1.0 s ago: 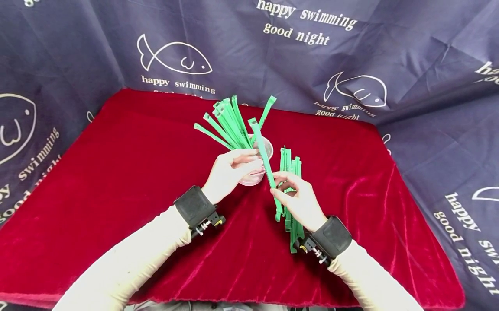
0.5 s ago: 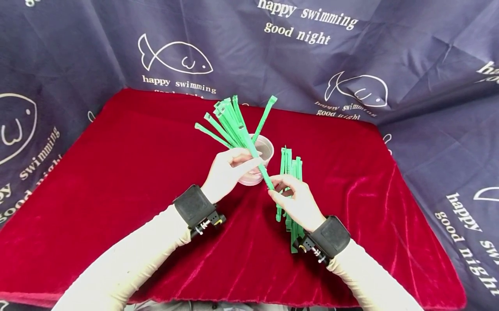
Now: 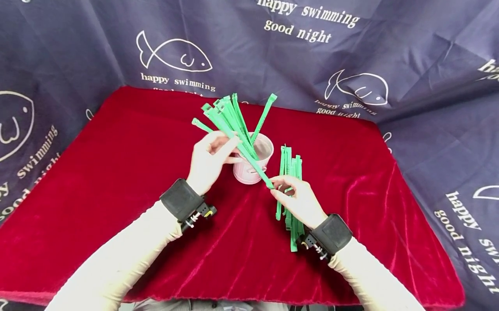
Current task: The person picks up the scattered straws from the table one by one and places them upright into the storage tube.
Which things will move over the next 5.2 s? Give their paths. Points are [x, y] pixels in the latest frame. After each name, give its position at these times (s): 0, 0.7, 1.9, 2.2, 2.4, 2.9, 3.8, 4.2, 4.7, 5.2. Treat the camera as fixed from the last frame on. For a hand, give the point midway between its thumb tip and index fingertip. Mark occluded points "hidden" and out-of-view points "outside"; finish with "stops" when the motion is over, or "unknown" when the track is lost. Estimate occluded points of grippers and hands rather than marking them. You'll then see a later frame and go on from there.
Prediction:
green wrapped straw: [249, 159] [206, 126] [220, 137] [220, 137] [220, 137] [220, 137] [220, 137] hidden hidden hidden
green wrapped straw: hidden [300, 196] [300, 187] [297, 179] [295, 173] [279, 164] [257, 168] [248, 159] [221, 134] [216, 134]
left hand: [234, 140] [201, 122] [238, 150] [234, 147] [229, 148] [249, 160] [243, 151] [226, 137] [193, 117] [192, 120]
right hand: [268, 187] [299, 187] [301, 181] [297, 175] [293, 172] [278, 171] [264, 184] [271, 185] [280, 182] [280, 182]

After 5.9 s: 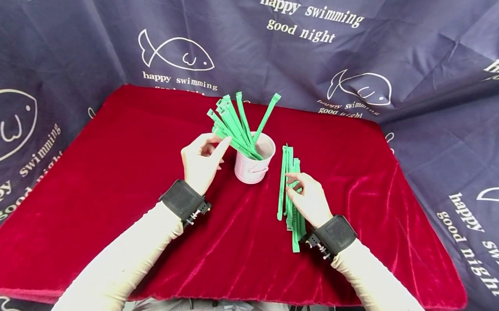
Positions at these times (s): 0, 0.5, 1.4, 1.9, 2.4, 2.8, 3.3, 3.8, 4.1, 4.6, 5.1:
green wrapped straw: hidden [300, 199] [299, 199] [293, 180] [273, 177] [265, 173] [234, 125] [229, 127] [235, 135] [238, 140] hidden
left hand: [224, 140] [228, 143] [245, 165] [257, 171] [257, 163] [252, 154] [212, 101] [209, 107] [220, 121] [225, 130] [228, 139]
right hand: [285, 182] [300, 187] [299, 187] [290, 178] [273, 183] [268, 186] [277, 182] [293, 180] [297, 188] stops

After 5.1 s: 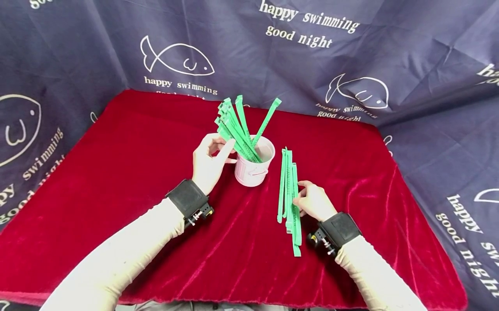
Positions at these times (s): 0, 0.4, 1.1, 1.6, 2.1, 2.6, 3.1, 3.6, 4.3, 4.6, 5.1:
green wrapped straw: [296, 202] [295, 191] [275, 178] [269, 179] [259, 158] [229, 128] [229, 131] [237, 140] hidden hidden hidden
green wrapped straw: hidden hidden hidden hidden hidden [294, 213] [294, 213] [294, 213] [293, 213] [293, 212] [292, 198]
left hand: [228, 142] [234, 149] [259, 163] [260, 163] [250, 143] [214, 113] [218, 121] [228, 135] [233, 144] [231, 144] [246, 158]
right hand: [295, 192] [296, 183] [272, 182] [266, 186] [267, 188] [277, 183] [288, 187] [290, 192] [291, 194] [292, 194] [292, 185]

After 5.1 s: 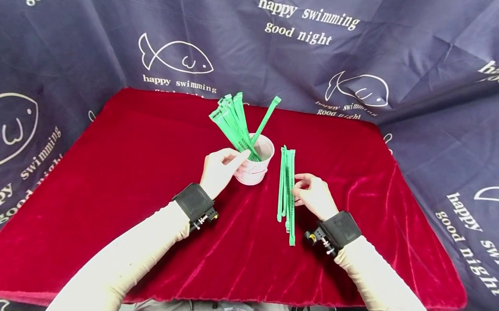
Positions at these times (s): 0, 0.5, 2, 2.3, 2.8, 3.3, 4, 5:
green wrapped straw: [292, 197] [276, 189] [228, 124] [226, 127] [234, 140] hidden hidden hidden
green wrapped straw: hidden hidden hidden [291, 189] [288, 188] [288, 189] [283, 163] [259, 152]
left hand: [245, 157] [261, 168] [211, 108] [211, 114] [231, 143] [234, 149] [250, 157] [251, 137]
right hand: [292, 184] [273, 183] [281, 187] [286, 191] [287, 192] [286, 190] [281, 176] [265, 187]

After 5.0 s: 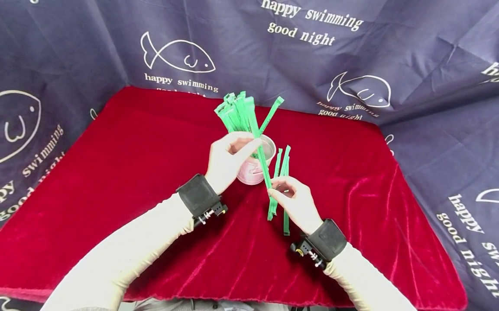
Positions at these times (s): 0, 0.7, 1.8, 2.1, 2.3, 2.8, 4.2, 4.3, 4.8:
green wrapped straw: [261, 154] [228, 119] [241, 138] hidden hidden hidden hidden hidden hidden
green wrapped straw: [286, 194] [286, 194] [287, 194] [289, 195] [293, 196] [288, 174] [253, 147] [247, 137] [229, 122]
left hand: [254, 139] [223, 111] [241, 145] [242, 152] [245, 161] [257, 166] [241, 129] [236, 124] [216, 110]
right hand: [267, 188] [281, 187] [288, 196] [289, 195] [291, 196] [289, 181] [271, 196] [273, 198] [281, 200]

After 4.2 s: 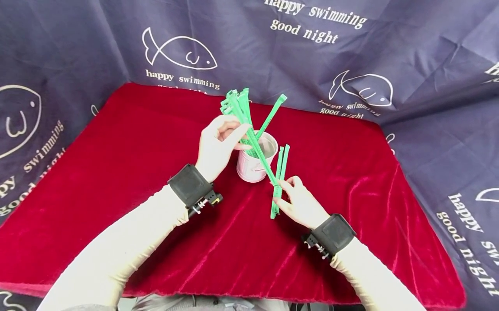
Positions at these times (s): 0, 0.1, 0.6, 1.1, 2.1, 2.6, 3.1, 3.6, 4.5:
green wrapped straw: [256, 145] [250, 135] [233, 121] [236, 128] hidden hidden hidden hidden hidden
green wrapped straw: [282, 179] [282, 179] [289, 183] [287, 182] [287, 179] [283, 153] [267, 157] [260, 154] [229, 116]
left hand: [243, 127] [239, 122] [219, 108] [227, 117] [239, 140] [254, 147] [258, 141] [254, 136] [215, 99]
right hand: [272, 194] [274, 196] [282, 199] [283, 197] [285, 193] [279, 177] [267, 188] [263, 191] [282, 195]

